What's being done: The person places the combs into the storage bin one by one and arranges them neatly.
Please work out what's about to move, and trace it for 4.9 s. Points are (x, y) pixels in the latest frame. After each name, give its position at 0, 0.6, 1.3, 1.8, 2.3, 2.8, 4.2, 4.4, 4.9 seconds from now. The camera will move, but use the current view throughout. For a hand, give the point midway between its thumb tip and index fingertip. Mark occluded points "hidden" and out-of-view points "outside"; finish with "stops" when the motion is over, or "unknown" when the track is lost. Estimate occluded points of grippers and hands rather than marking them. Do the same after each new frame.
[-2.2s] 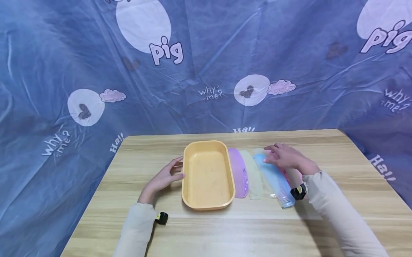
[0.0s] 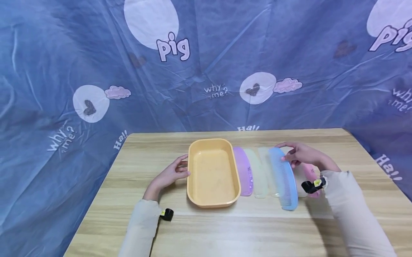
blue comb: (284, 178) (267, 164) (232, 160) (214, 170) (205, 172) (203, 174) (201, 173) (206, 178) (206, 178)
right hand: (284, 155) (277, 139) (243, 136) (223, 144) (211, 148) (210, 151) (210, 153) (210, 152) (213, 144)

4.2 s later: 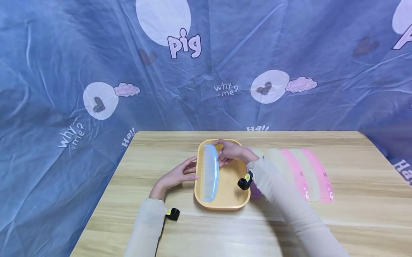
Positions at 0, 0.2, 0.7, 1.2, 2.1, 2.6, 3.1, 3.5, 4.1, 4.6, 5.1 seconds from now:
purple comb: (255, 189) (255, 189) (255, 189) (255, 189) (255, 189) (255, 189) (255, 189) (255, 189) (257, 178) (260, 176) (263, 176)
right hand: (219, 153) (219, 152) (222, 144) (237, 137) (257, 142) (254, 148) (252, 152) (251, 154) (252, 156) (258, 151) (262, 145)

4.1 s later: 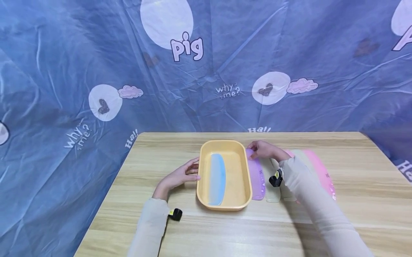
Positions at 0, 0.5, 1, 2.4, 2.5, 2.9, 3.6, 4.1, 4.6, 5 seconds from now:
purple comb: (257, 174) (259, 172) (262, 169) (248, 157) (245, 159) (239, 167) (236, 173) stops
right hand: (254, 156) (259, 152) (264, 146) (255, 133) (252, 135) (243, 142) (239, 150) stops

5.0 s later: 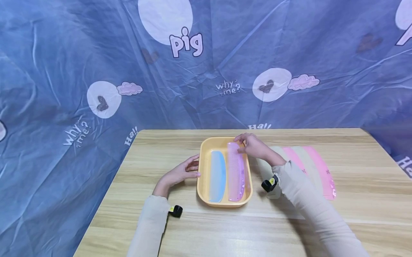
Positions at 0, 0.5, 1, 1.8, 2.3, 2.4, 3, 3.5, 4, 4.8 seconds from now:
right hand: (240, 147) (242, 146) (249, 143) (263, 146) (265, 151) (265, 152) (264, 154) (264, 154) (263, 155) (264, 148)

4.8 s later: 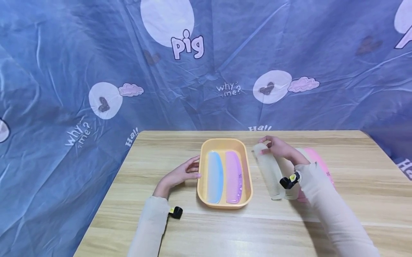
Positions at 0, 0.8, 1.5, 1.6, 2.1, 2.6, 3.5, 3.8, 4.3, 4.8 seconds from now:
pale translucent comb: (270, 171) (262, 160) (240, 169) (238, 171) (238, 173) (237, 173) (233, 177) stops
right hand: (264, 149) (265, 135) (245, 145) (243, 147) (240, 149) (238, 150) (240, 148) (241, 148) (239, 145) (229, 151)

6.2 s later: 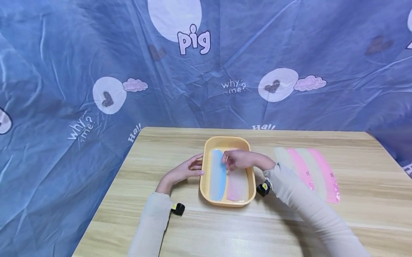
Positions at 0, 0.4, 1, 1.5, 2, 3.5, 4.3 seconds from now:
right hand: (231, 169) (233, 170) (234, 176) (237, 182) (236, 177) (284, 148) (285, 153)

